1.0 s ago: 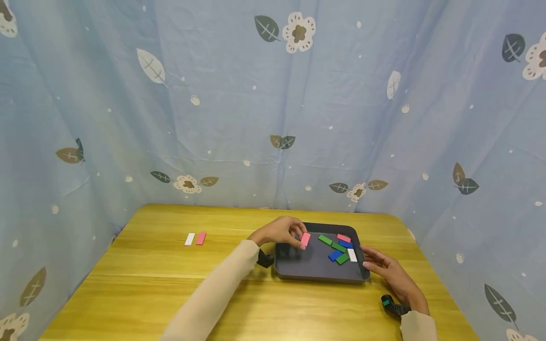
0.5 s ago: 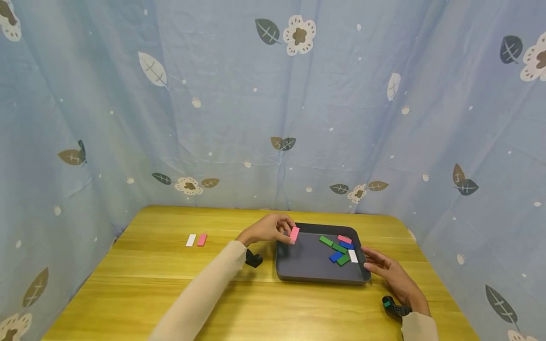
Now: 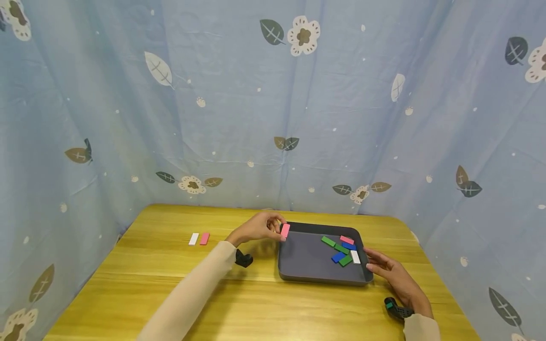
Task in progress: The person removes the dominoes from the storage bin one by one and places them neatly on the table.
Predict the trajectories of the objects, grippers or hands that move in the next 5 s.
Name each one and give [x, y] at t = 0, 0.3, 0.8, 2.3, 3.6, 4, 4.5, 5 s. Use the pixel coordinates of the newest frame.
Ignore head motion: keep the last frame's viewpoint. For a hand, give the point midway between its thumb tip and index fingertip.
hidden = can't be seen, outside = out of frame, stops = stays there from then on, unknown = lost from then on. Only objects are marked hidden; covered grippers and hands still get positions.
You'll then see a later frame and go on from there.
pink domino: [285, 231] [278, 230] [264, 231] [220, 236] [215, 237] stops
left hand: [283, 234] [276, 233] [261, 234] [217, 237] [214, 237] [225, 231] [251, 228] [277, 226]

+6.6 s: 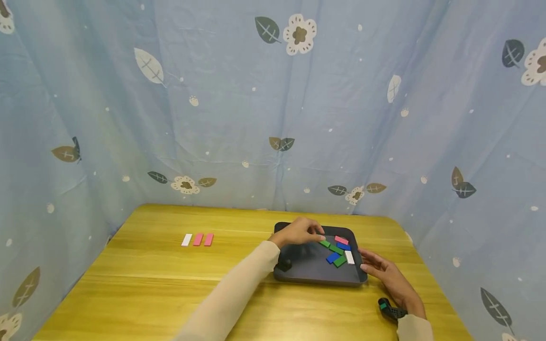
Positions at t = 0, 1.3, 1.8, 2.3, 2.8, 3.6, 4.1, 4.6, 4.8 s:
green domino: [324, 243] [323, 245] [326, 251] [324, 254] [322, 253] [321, 248] [315, 241] [303, 234] [296, 233]
left hand: [322, 239] [320, 246] [320, 256] [324, 255] [320, 255] [318, 251] [313, 242] [301, 237] [294, 235]

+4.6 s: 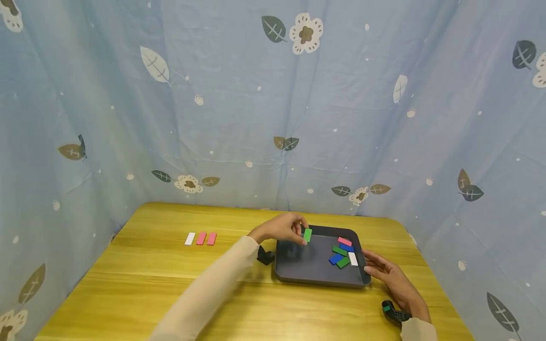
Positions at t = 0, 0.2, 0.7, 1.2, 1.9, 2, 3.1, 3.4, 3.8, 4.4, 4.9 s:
green domino: [307, 235] [300, 234] [282, 229] [265, 230] [241, 230] [239, 230] [223, 238] stops
left hand: [305, 238] [298, 235] [280, 232] [262, 232] [239, 231] [237, 231] [220, 239] [219, 238] [219, 239] [222, 232] [245, 225]

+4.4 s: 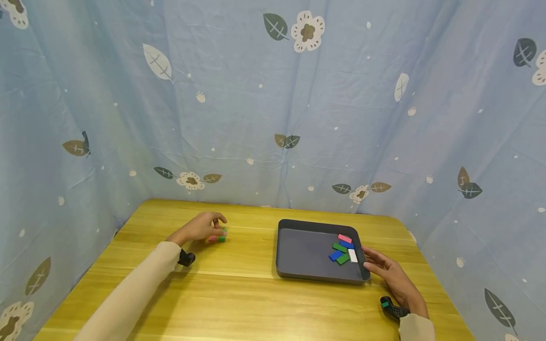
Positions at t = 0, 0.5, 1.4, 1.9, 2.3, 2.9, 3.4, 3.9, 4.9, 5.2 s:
blue domino: [335, 256] [335, 256] [335, 256] [335, 256] [335, 256] [335, 256] [336, 255] [335, 256] [329, 248] [326, 242]
left hand: [224, 228] [246, 222] [294, 226] [313, 233] [322, 239] [330, 246] [334, 256] [334, 259] [329, 249] [324, 244]

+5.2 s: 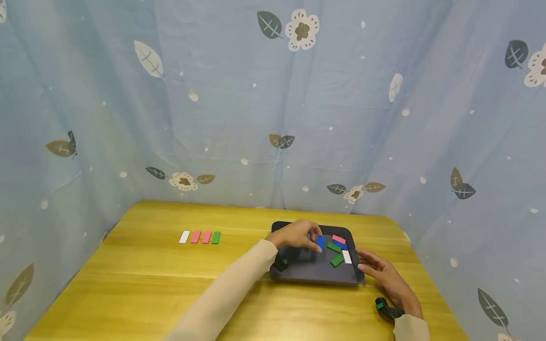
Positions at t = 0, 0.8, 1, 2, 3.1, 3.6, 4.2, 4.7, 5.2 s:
blue domino: [321, 242] [313, 239] [313, 239] [307, 233] [273, 229] [259, 229] [244, 232] [234, 234] [228, 237]
left hand: [319, 245] [312, 240] [312, 241] [307, 236] [271, 231] [258, 231] [243, 233] [232, 236] [227, 238]

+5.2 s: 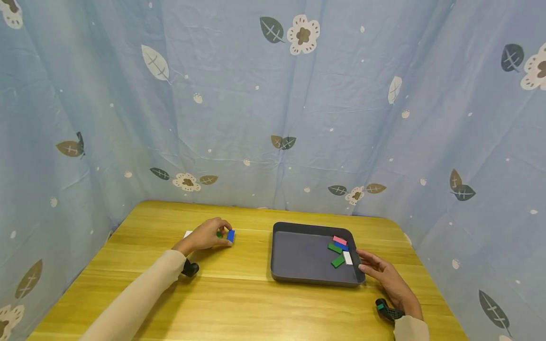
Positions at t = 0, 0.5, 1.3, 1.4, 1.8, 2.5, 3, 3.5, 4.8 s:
left hand: [229, 238] [227, 239] [242, 225] [248, 225] [274, 227] [306, 235] [320, 237] [331, 244] [333, 254]

